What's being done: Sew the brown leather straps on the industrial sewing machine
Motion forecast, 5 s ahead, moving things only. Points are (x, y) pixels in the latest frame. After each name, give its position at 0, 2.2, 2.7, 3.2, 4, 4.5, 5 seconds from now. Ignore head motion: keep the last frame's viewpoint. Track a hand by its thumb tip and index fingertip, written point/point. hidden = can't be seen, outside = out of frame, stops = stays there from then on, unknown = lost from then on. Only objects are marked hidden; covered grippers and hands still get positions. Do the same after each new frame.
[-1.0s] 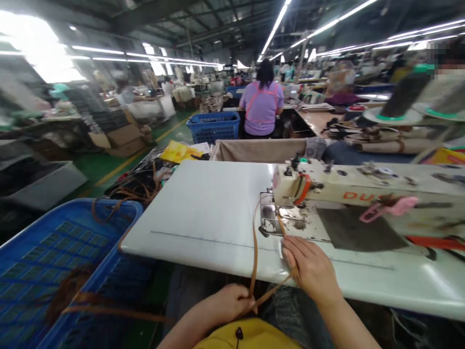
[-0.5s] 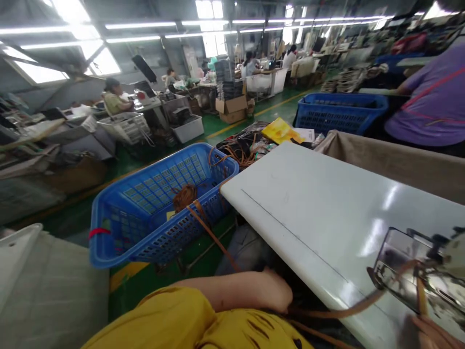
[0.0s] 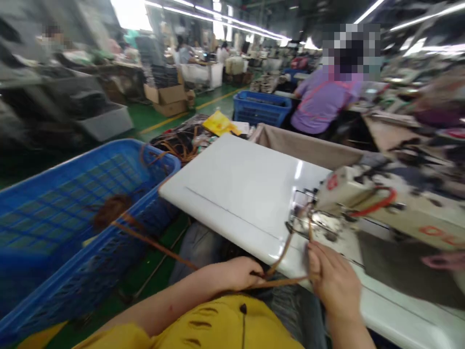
long brown leather strap: (275, 269) (280, 269) (277, 269) (283, 270) (285, 270) (285, 271) (281, 269)
left hand: (266, 287)/(265, 289) (272, 297)/(268, 288) (262, 293)/(260, 289) (266, 297)/(270, 286) (269, 297)/(269, 292) (256, 296)/(257, 295) (264, 295)/(262, 292)
right hand: (313, 256)/(311, 248) (318, 259)/(316, 255) (320, 258)/(316, 250) stops

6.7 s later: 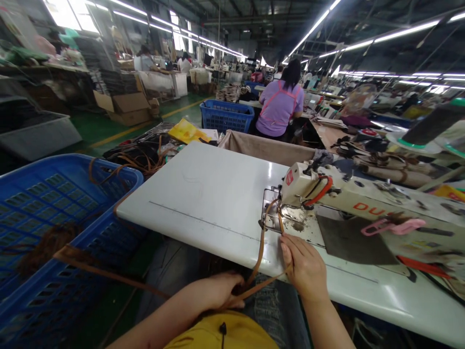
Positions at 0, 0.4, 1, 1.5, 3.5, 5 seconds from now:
long brown leather strap: (256, 267) (258, 268) (257, 267) (257, 265) (251, 232) (251, 255)

